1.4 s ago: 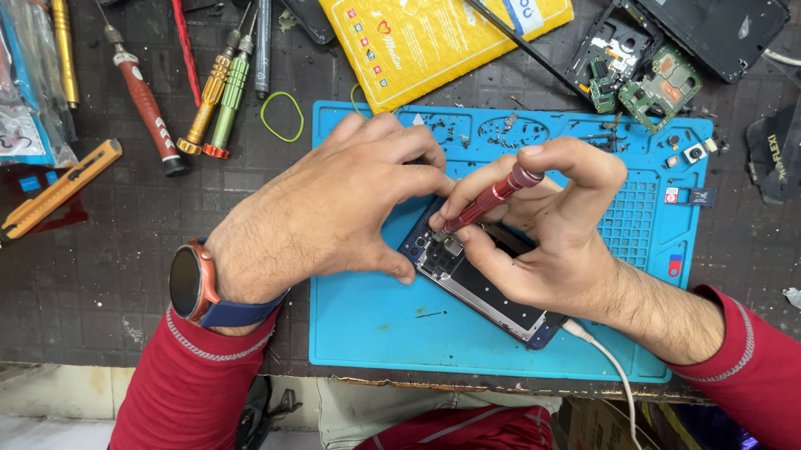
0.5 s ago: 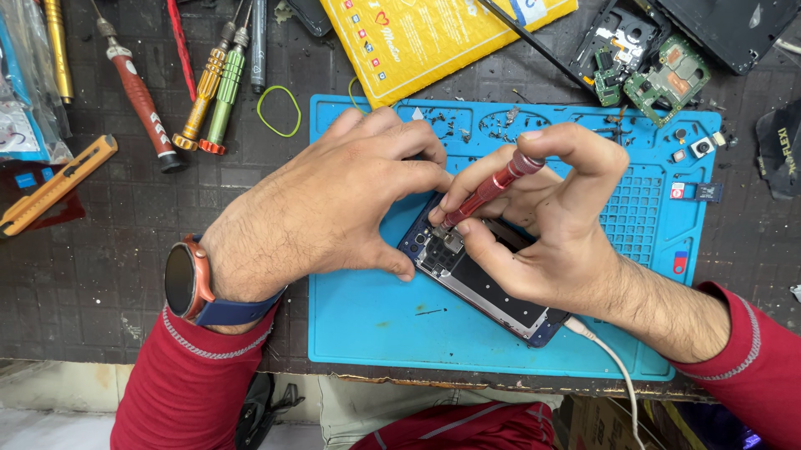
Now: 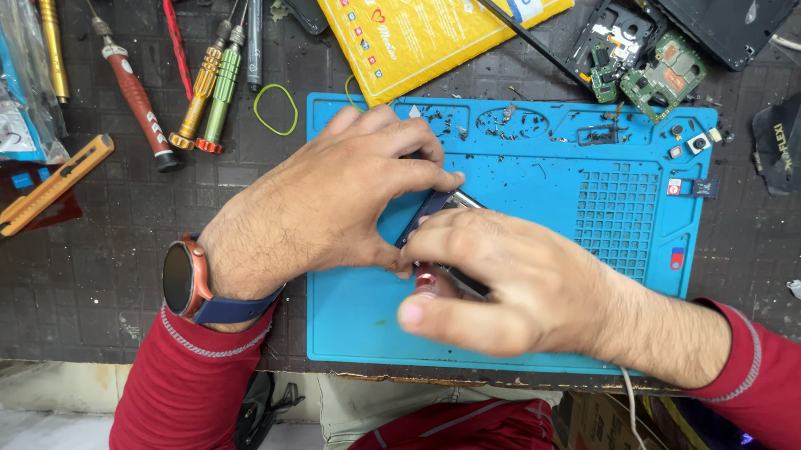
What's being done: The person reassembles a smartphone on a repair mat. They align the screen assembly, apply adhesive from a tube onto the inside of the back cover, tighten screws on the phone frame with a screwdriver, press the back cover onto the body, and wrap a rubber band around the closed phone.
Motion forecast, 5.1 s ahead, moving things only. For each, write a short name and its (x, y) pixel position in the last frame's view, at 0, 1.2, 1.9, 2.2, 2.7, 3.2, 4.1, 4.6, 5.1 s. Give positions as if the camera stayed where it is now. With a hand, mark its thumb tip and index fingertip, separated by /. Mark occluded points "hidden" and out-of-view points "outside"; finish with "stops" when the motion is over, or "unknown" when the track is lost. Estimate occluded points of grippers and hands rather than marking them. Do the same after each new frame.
pink-red metal precision screwdriver: (425, 280) (353, 362) (350, 332) (361, 325) (365, 320) (359, 337) (757, 247) (751, 259) (751, 259)
blue smartphone without back cover: (446, 212) (394, 251) (395, 302) (399, 301) (412, 225) (458, 250) (474, 289) (498, 285) (542, 282)
left hand: (406, 269)/(454, 187) (350, 311)/(405, 235) (359, 288)/(408, 227) (359, 288)/(411, 223) (362, 287)/(411, 218) (370, 281)/(418, 211) (387, 311)/(429, 204) (455, 332)/(450, 215) (529, 348)/(548, 286)
right hand: (432, 310)/(411, 309) (366, 336)/(327, 387) (366, 331)/(329, 358) (385, 307)/(337, 344) (378, 299)/(342, 352) (370, 323)/(348, 371) (736, 257)/(797, 244) (536, 338)/(540, 289) (531, 349)/(535, 279)

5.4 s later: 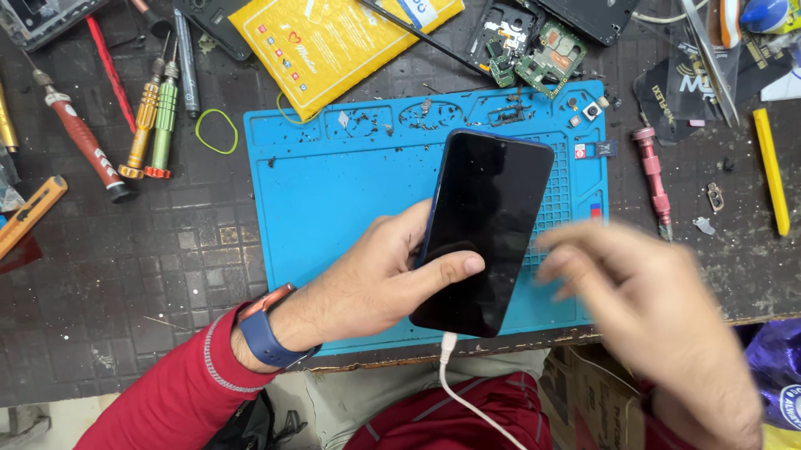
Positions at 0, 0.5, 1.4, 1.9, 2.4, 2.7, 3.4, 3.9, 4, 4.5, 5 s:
blue smartphone without back cover: (482, 233) (458, 231) (467, 266) (456, 262) (449, 261) stops
small dark SIM tray: (597, 150) (600, 148) (606, 133) (541, 157) (482, 165) (446, 177) (419, 190) (434, 189) (435, 186) (433, 176) (438, 162)
red and white SIM card: (581, 151) (581, 151) (581, 151) (581, 151) (581, 151) (581, 151) (581, 151) (577, 162) (578, 162) (530, 156) (468, 149)
left hand: (475, 260)/(485, 224) (453, 255)/(456, 217) (451, 292)/(442, 272) (446, 278)/(427, 229) (438, 243)/(404, 208) (436, 200)/(436, 176) (425, 191)/(417, 176) (416, 181)/(431, 170) (416, 180)/(427, 169) (414, 172)/(425, 163) (416, 169)/(418, 163)
right hand: (557, 254)/(546, 244) (603, 162)/(611, 146) (630, 134)/(620, 118) (556, 157)/(543, 151) (502, 161)/(486, 157) (466, 173)/(454, 166) (605, 149)/(610, 120) (587, 175)/(600, 162) (589, 179)/(604, 166) (522, 140)/(502, 139) (479, 161)/(484, 152)

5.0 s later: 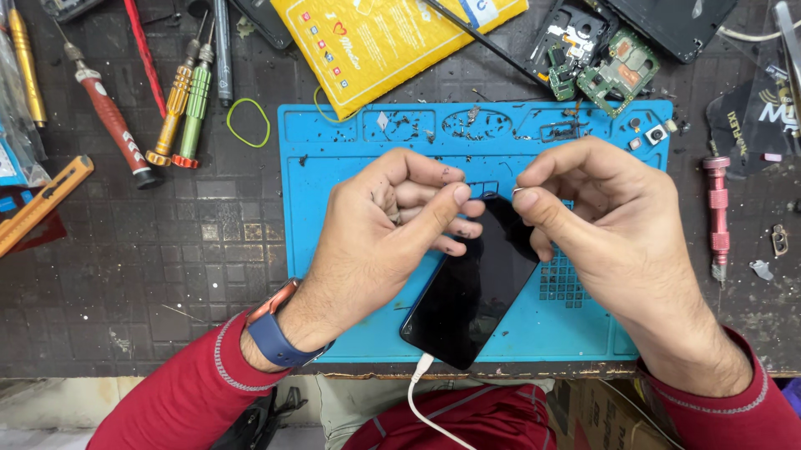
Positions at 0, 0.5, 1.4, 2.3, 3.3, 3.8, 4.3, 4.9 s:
small dark SIM tray: (479, 194) (490, 202) (497, 225) (489, 214) (458, 160) (451, 151) (465, 164) (478, 188)
red and white SIM card: (518, 191) (506, 201) (507, 224) (500, 211) hidden hidden hidden (528, 182)
left hand: (452, 193)/(453, 185) (466, 209)/(464, 197) (479, 233)/(485, 217) (475, 217)/(470, 211) (438, 167)/(428, 159) (431, 160)/(420, 152) (444, 170)/(436, 165) (462, 195)/(449, 189)
right hand: (522, 191)/(527, 180) (513, 202)/(516, 188) (515, 230)/(510, 221) (510, 212)/(496, 193) (468, 207)/(490, 200) (462, 208)/(470, 184) (529, 159)/(525, 156) (542, 182)/(541, 179)

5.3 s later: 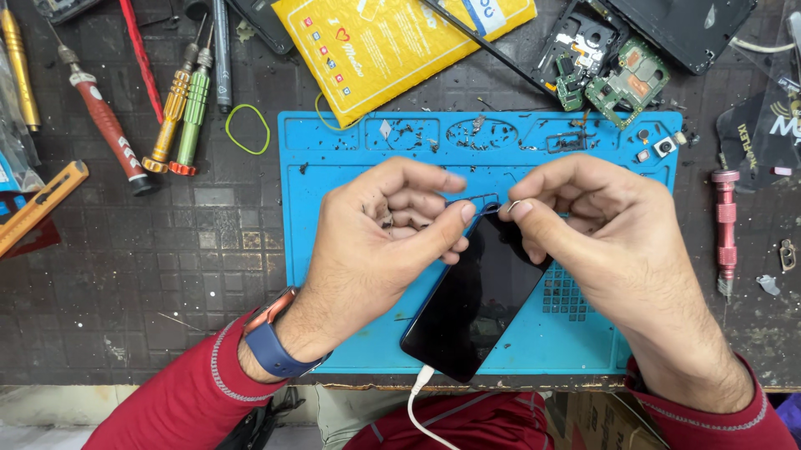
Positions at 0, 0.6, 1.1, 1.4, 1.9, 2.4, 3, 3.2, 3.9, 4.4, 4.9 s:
small dark SIM tray: (483, 204) (491, 214) (493, 220) (493, 219) (484, 206) (461, 193) (455, 192) (462, 199) (478, 215) (484, 221) (492, 226)
red and white SIM card: (512, 205) (508, 211) (504, 218) (503, 217) (494, 204) (471, 193) (466, 192) (474, 201) (486, 220) (490, 225) hidden
left hand: (464, 213)/(458, 190) (468, 225)/(476, 204) (468, 233)/(478, 211) (468, 234)/(477, 213) (465, 212)/(471, 194) (439, 190)/(444, 175) (435, 189)/(438, 173) (442, 199)/(441, 185) (460, 208)/(466, 188) (471, 216)/(471, 187) (484, 220)/(482, 196)
right hand: (522, 205)/(517, 194) (513, 213)/(517, 204) (510, 219)/(515, 210) (509, 215)/(515, 209) (519, 198)/(522, 176) (530, 315)/(527, 178) (528, 307)/(488, 201) (537, 298)/(508, 204) (537, 285)/(533, 192) (535, 287)/(532, 193) (538, 282)/(523, 196)

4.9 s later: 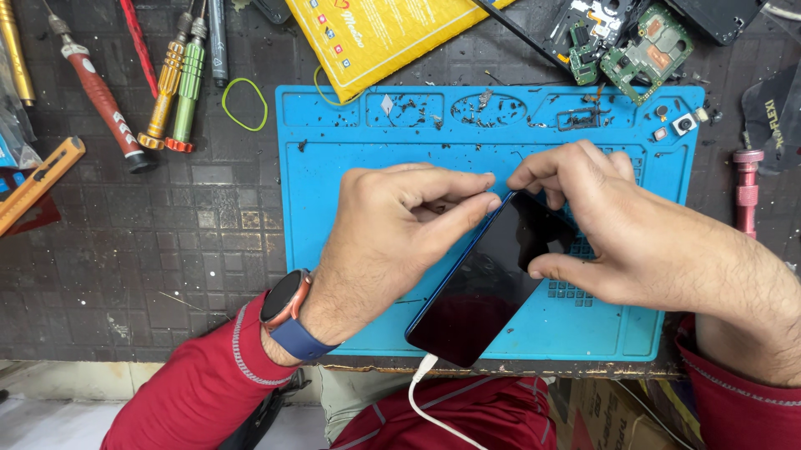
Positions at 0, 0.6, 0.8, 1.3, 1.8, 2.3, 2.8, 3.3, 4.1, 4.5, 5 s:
blue smartphone without back cover: (488, 279) (505, 277) (504, 276) (504, 279) (494, 212) (515, 217) (488, 212) (501, 228) (501, 221) (494, 218) (491, 222)
white charging cable: (418, 411) (418, 411) (418, 411) (418, 411) (418, 411) (418, 411) (418, 411) (591, 334) (586, 330) (594, 335) (602, 328)
left hand: (488, 203)/(487, 179) (497, 243)/(498, 184) (503, 243)/(490, 204) (515, 251)/(494, 214) (458, 175)/(449, 146) (470, 185)/(463, 144) (500, 229)/(493, 199) (518, 244)/(511, 208) (517, 245)/(513, 217) (519, 238)/(512, 204) (520, 243)/(512, 209)
right hand: (543, 269)/(529, 180) (536, 269)/(526, 175) (536, 269)/(527, 177) (535, 266)/(526, 165) (614, 141)/(636, 84) (563, 273)/(575, 216) (557, 309)/(611, 269) (555, 306)/(578, 303) (555, 302)/(579, 303) (560, 300)/(597, 310) (569, 292)/(602, 290)

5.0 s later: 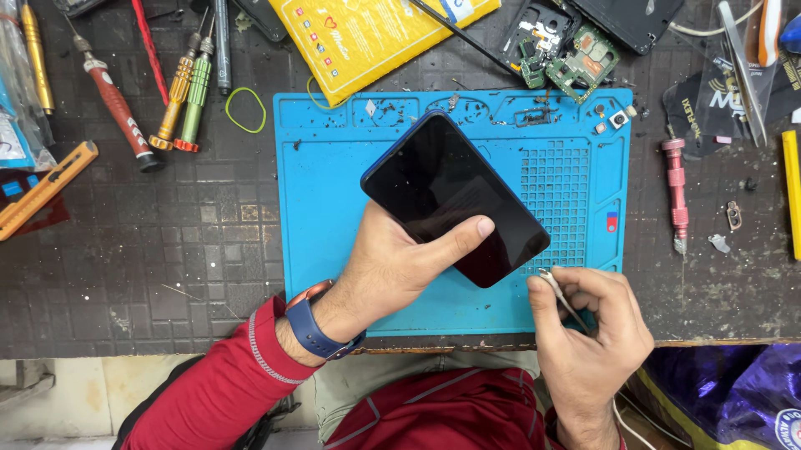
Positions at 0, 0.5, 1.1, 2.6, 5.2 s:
blue smartphone without back cover: (456, 199) (448, 204) (448, 207) (402, 233) (488, 228)
white charging cable: (566, 304) (620, 284) (609, 285) (619, 276) (744, 305)
left hand: (485, 225)/(478, 197) (453, 206)/(464, 184) (444, 211)/(461, 189) (409, 225)/(424, 190) (499, 285)/(499, 183)
right hand: (536, 274)/(563, 269) (593, 257)/(618, 256) (578, 257)/(599, 252) (617, 280)/(634, 278) (796, 219)/outside

